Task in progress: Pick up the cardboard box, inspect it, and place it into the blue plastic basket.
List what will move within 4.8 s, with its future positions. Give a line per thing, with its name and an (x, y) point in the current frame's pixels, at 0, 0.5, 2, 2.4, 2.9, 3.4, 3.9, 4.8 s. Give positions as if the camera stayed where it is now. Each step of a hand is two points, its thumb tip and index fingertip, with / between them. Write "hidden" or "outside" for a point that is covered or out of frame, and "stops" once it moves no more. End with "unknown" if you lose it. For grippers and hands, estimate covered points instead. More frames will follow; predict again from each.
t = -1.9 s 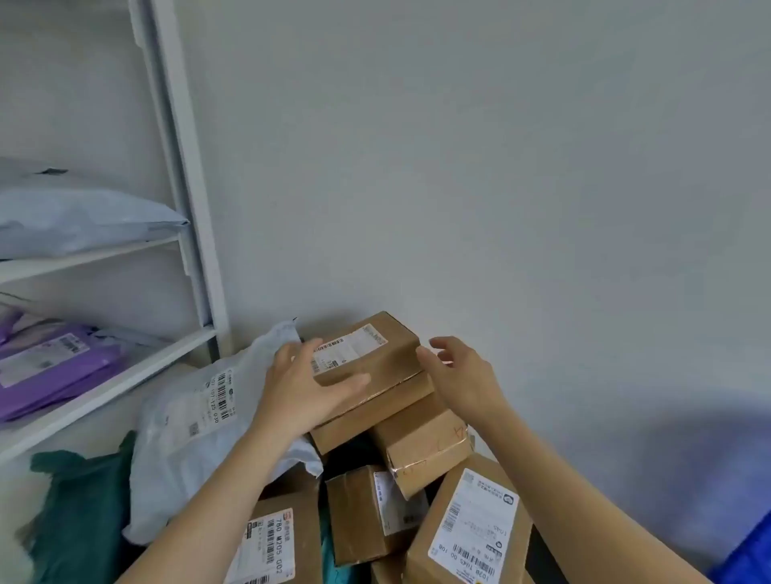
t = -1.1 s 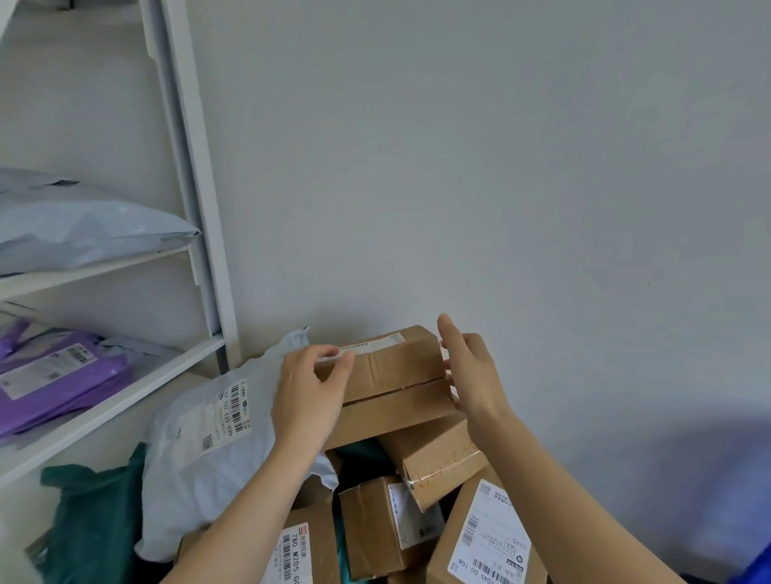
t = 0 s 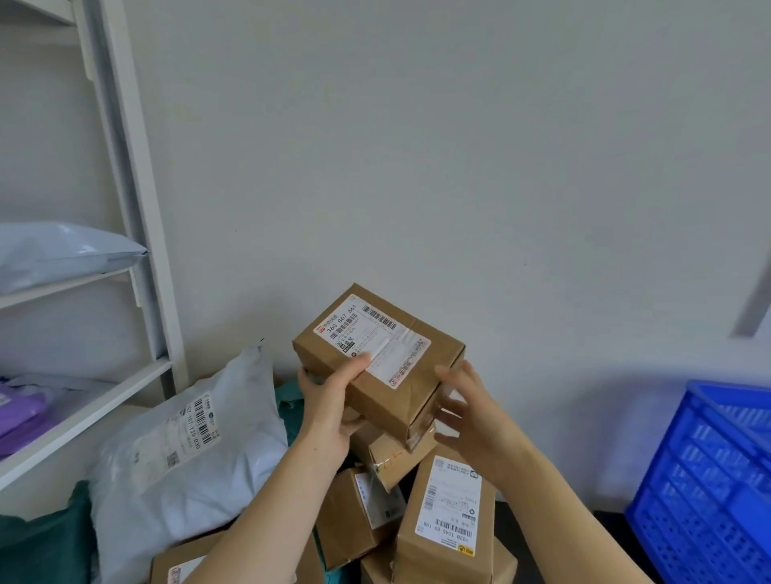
cardboard box with red-and-white shipping label: (379, 361) (425, 401) (433, 410) (445, 411) (453, 411) (452, 411) (432, 406) (440, 398)
left hand: (367, 356)/(322, 349) (406, 382)/(390, 357) (426, 410)/(398, 355) (415, 370)/(410, 350) (419, 397)/(406, 347) (414, 390)/(404, 354) (416, 399)/(415, 381) (436, 430)/(407, 371)
right hand: (422, 372)/(437, 359) (434, 403)/(437, 391) (439, 418)/(453, 382) (458, 402)/(456, 387) (504, 382)/(473, 402) (505, 387)/(474, 403) (487, 383)/(479, 363) (506, 389)/(490, 374)

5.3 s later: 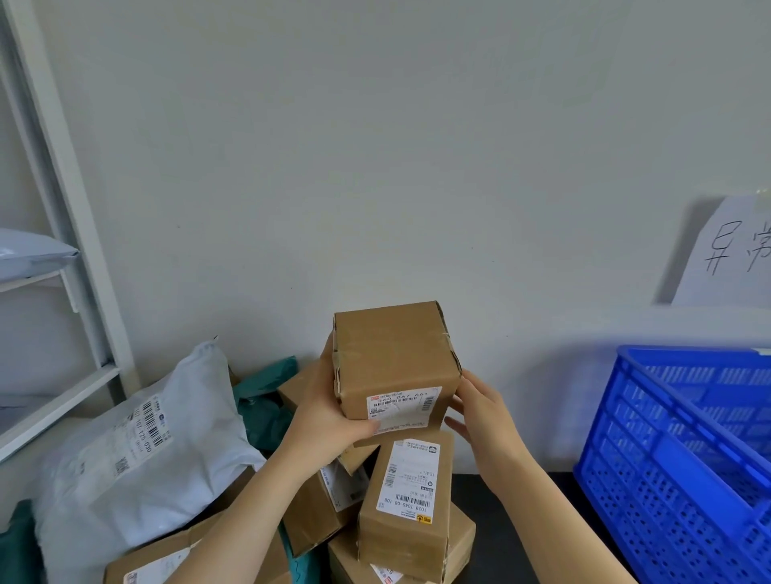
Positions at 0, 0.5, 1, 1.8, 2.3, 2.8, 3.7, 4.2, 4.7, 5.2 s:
cardboard box with red-and-white shipping label: (395, 367) (392, 378) (397, 369) (391, 370) (395, 403) (397, 390) (400, 394) (405, 403) (405, 403) (404, 370)
left hand: (391, 420)/(361, 358) (384, 424)/(358, 354) (338, 342)/(366, 327) (324, 340)/(359, 333) (332, 345)/(368, 345) (356, 341)/(378, 352) (367, 370)/(376, 382) (371, 371)/(376, 375) (381, 389)/(378, 375) (382, 388)/(369, 332)
right hand: (448, 370)/(431, 365) (448, 351)/(427, 363) (452, 343)/(428, 355) (445, 348)/(428, 356) (440, 338)/(430, 365) (434, 361)/(431, 355) (429, 376)/(431, 345) (425, 376)/(432, 346) (445, 341)/(431, 350) (461, 327)/(441, 341)

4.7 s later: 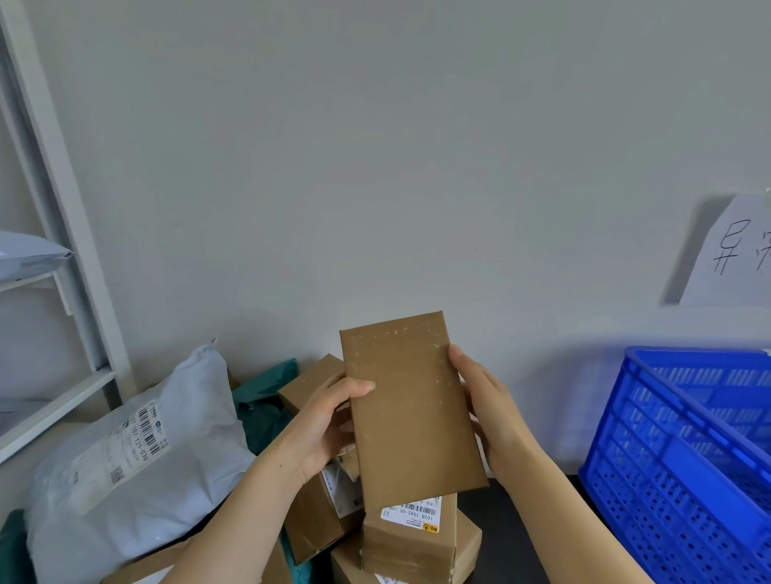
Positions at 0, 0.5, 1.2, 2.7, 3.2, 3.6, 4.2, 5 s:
cardboard box with red-and-white shipping label: (412, 409) (411, 375) (403, 355) (385, 340) (387, 345) (423, 353) (406, 375) (402, 365)
left hand: (388, 396)/(384, 380) (389, 395)/(373, 335) (394, 405)/(356, 325) (359, 331)/(349, 311) (357, 321)/(354, 315) (368, 313)/(381, 311) (407, 354)/(400, 333) (391, 340)/(388, 325)
right hand: (453, 345)/(438, 354) (469, 331)/(449, 345) (471, 346)/(451, 329) (379, 390)/(422, 319) (386, 395)/(424, 321) (433, 342)/(472, 299) (453, 329)/(436, 322) (443, 330)/(434, 325)

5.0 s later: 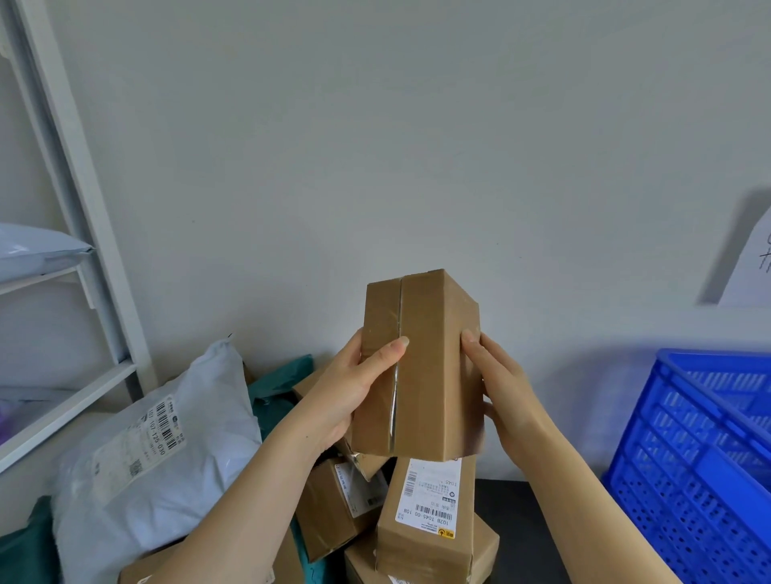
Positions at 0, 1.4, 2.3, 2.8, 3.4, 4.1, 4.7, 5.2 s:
cardboard box with red-and-white shipping label: (419, 366) (414, 374) (417, 377) (401, 373) (421, 381) (432, 433) (515, 518) (753, 480)
left hand: (408, 341)/(405, 324) (367, 351)/(387, 359) (409, 349)/(403, 353) (355, 355)/(383, 355) (402, 365)/(394, 354) (413, 393)/(357, 326) (491, 503)/(531, 387) (713, 488)/(645, 421)
right hand: (463, 331)/(454, 325) (450, 342)/(426, 358) (453, 338)/(428, 352) (419, 369)/(416, 370) (430, 396)/(447, 359) (442, 444)/(478, 366) (527, 524)/(545, 400) outside

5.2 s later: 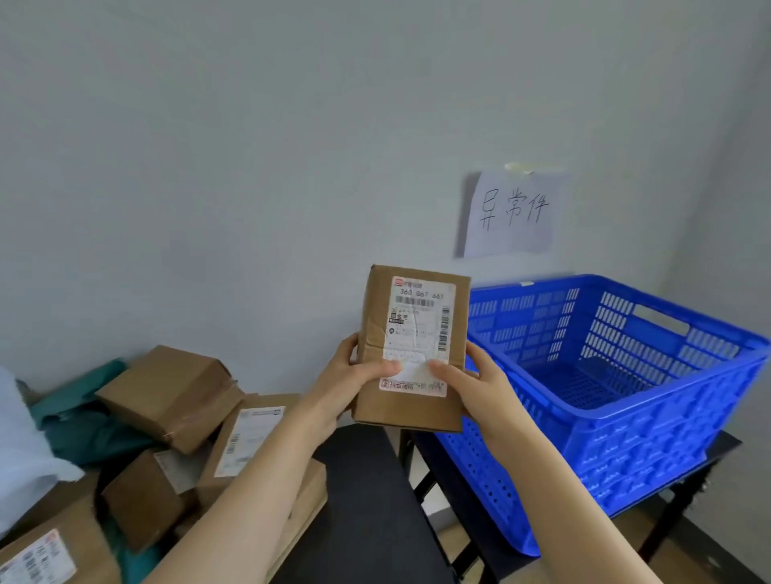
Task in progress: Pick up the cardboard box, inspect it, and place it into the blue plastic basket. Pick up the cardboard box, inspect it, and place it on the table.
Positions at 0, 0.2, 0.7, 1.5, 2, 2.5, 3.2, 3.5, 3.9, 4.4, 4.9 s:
cardboard box with red-and-white shipping label: (413, 348) (479, 330) (564, 309) (543, 322) (503, 374) (489, 384) (489, 390) (489, 390) hidden hidden hidden
left hand: (402, 361)/(379, 334) (477, 343)/(454, 319) (543, 323)/(526, 306) (517, 309)/(516, 310) (475, 361)/(464, 364) (467, 385)/(463, 386) (488, 291)/(488, 286) (457, 279)/(456, 270) (376, 320)/(372, 305) (258, 399)/(250, 377) (243, 400)/(228, 386)
right hand: (427, 364)/(442, 339) (488, 348)/(507, 308) (564, 319)/(578, 300) (543, 319)/(541, 325) (509, 372)/(502, 372) (497, 382)/(487, 372) (505, 299)/(495, 300) (491, 281)/(479, 280) (412, 306)/(396, 308) (327, 391)/(308, 394) (299, 398)/(294, 382)

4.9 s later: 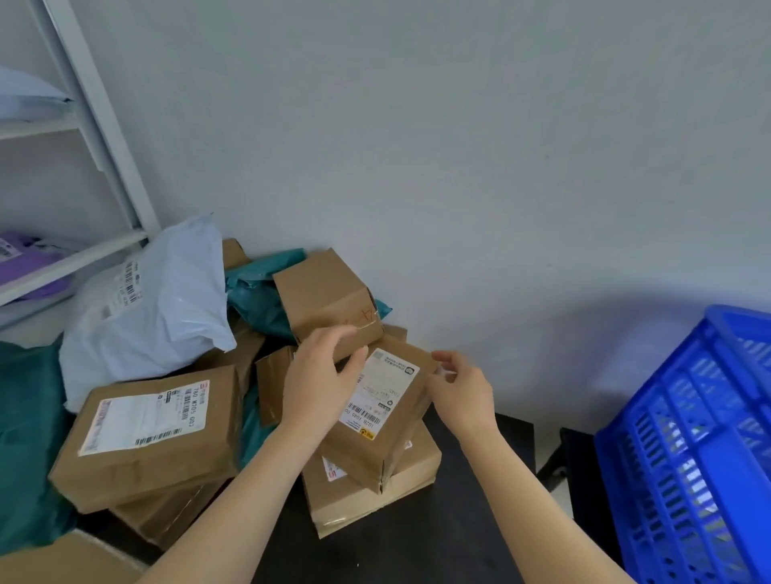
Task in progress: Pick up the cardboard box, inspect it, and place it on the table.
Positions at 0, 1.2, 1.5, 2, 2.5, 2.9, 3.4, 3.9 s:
plain brown taped cardboard box: (328, 301) (334, 288) (377, 284) (413, 303) (428, 307) (430, 321) (431, 313) (431, 310)
left hand: (364, 346)/(357, 323) (299, 266)/(288, 260) (332, 264)/(326, 248) (386, 269)/(382, 272) (381, 257)/(397, 265) (385, 266)/(401, 285) (401, 261)/(407, 259) (409, 292)/(391, 265)
right hand: (429, 371)/(431, 348) (346, 244)/(358, 258) (389, 250)/(382, 272) (411, 296)/(430, 279) (435, 286)/(451, 281) (442, 283)/(443, 304) (438, 291)/(444, 267) (417, 300)/(442, 271)

